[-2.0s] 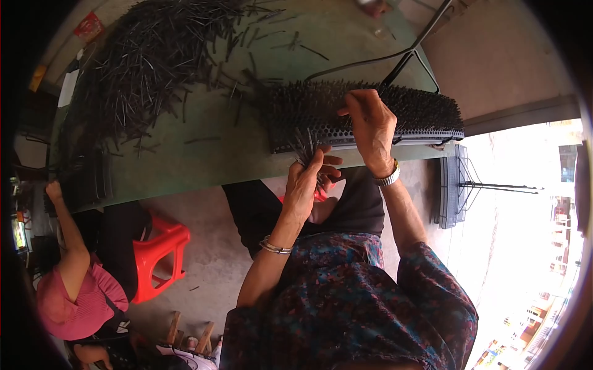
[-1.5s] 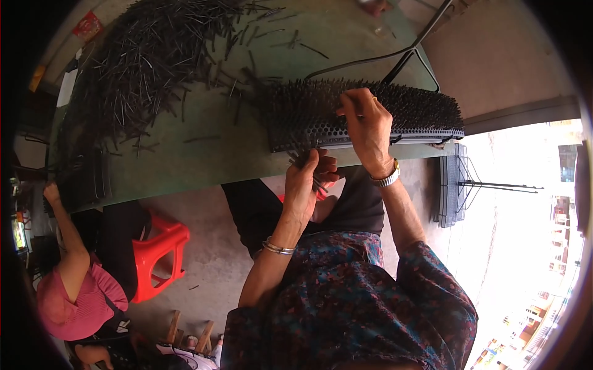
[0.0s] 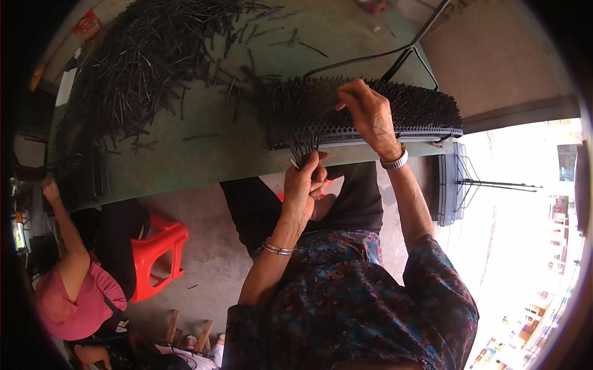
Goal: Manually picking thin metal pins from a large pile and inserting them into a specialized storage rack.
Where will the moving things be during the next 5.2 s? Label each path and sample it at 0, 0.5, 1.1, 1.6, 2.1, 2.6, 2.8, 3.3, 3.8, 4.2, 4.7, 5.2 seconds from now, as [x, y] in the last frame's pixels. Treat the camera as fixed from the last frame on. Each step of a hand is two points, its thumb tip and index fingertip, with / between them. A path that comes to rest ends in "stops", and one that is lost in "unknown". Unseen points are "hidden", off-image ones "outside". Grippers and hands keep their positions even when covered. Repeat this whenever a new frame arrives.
thin dark metal pin: hidden hidden hidden hidden hidden hidden hidden hidden [328, 153] [341, 128] [340, 125] hidden
left hand: [315, 152]/[327, 158] [315, 153]/[326, 160] [313, 152]/[326, 159] [313, 152]/[323, 158] [311, 154]/[322, 158] [314, 155]/[325, 159] [315, 156]/[325, 159] [316, 156]/[326, 156] [327, 158]/[338, 159] [317, 143]/[330, 149] [318, 153]/[329, 156] [316, 156]/[328, 159]
right hand: [343, 96]/[342, 92] [341, 91]/[341, 89] [338, 84]/[338, 82] [329, 104]/[330, 100] [333, 100]/[336, 99] [332, 100]/[333, 95] [330, 101]/[330, 96] [323, 134]/[325, 123] [336, 142]/[332, 139] [361, 111]/[360, 108] [359, 109]/[357, 106] [339, 111]/[337, 106]

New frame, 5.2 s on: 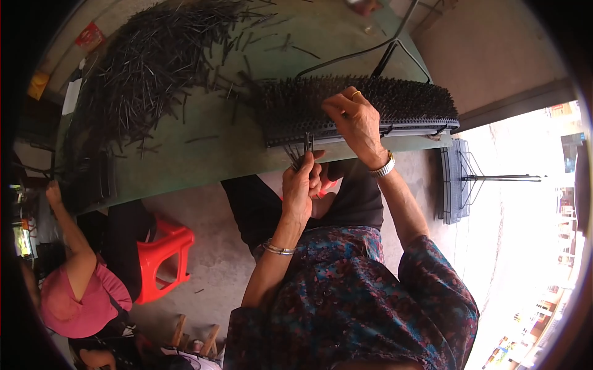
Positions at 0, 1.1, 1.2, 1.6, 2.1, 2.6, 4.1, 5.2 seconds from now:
thin dark metal pin: hidden hidden hidden hidden [334, 137] [333, 121] hidden hidden
right hand: [329, 107]/[327, 103] [332, 107]/[333, 104] [330, 106]/[330, 104] [327, 113]/[329, 102] [354, 114]/[352, 112] [353, 106]/[352, 102] [324, 92]/[324, 87] [313, 117]/[312, 107]

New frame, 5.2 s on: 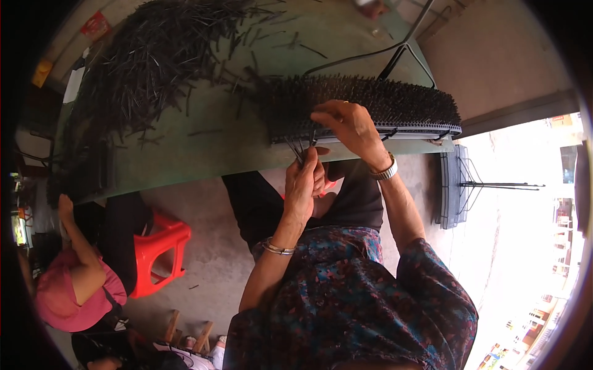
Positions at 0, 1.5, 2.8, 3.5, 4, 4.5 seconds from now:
thin dark metal pin: hidden hidden hidden [317, 143] [334, 116] hidden
right hand: [320, 115]/[320, 106] [323, 96]/[327, 92] [322, 89]/[329, 87] [322, 131]/[323, 131] [340, 94]/[344, 93] [317, 97]/[324, 94]

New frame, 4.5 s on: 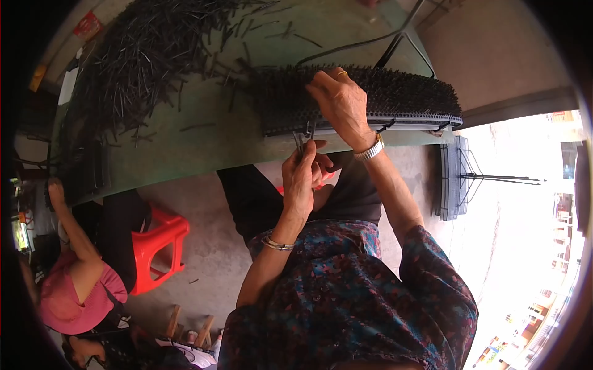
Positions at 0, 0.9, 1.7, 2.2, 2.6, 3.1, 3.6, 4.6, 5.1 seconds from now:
bunch of thin dark metal pins: [299, 145] [297, 142] [309, 146] [306, 145] [313, 141] [322, 142] [334, 126] [343, 121] hidden
left hand: [311, 141]/[324, 144] [305, 142]/[318, 150] [317, 150]/[330, 151] [316, 143]/[330, 145] [313, 146]/[331, 156] [320, 147]/[341, 159] [347, 157]/[332, 161] [413, 337]/[420, 328] [380, 218]/[348, 223]
right hand: [310, 86]/[317, 83] [340, 85]/[342, 83] [323, 93]/[323, 89] [329, 129]/[329, 125] [335, 96]/[339, 93] [327, 105]/[328, 100] [348, 111]/[345, 109] [343, 95]/[343, 89] [338, 96]/[339, 88]

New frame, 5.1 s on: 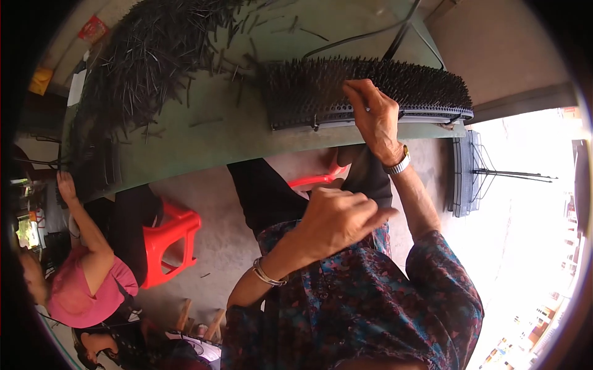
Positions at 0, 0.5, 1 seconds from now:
left hand: [390, 212]/[357, 216] [275, 142]/[274, 158] [262, 114]/[261, 117]
right hand: [349, 89]/[350, 81] [337, 96]/[337, 89] [333, 93]/[334, 89]

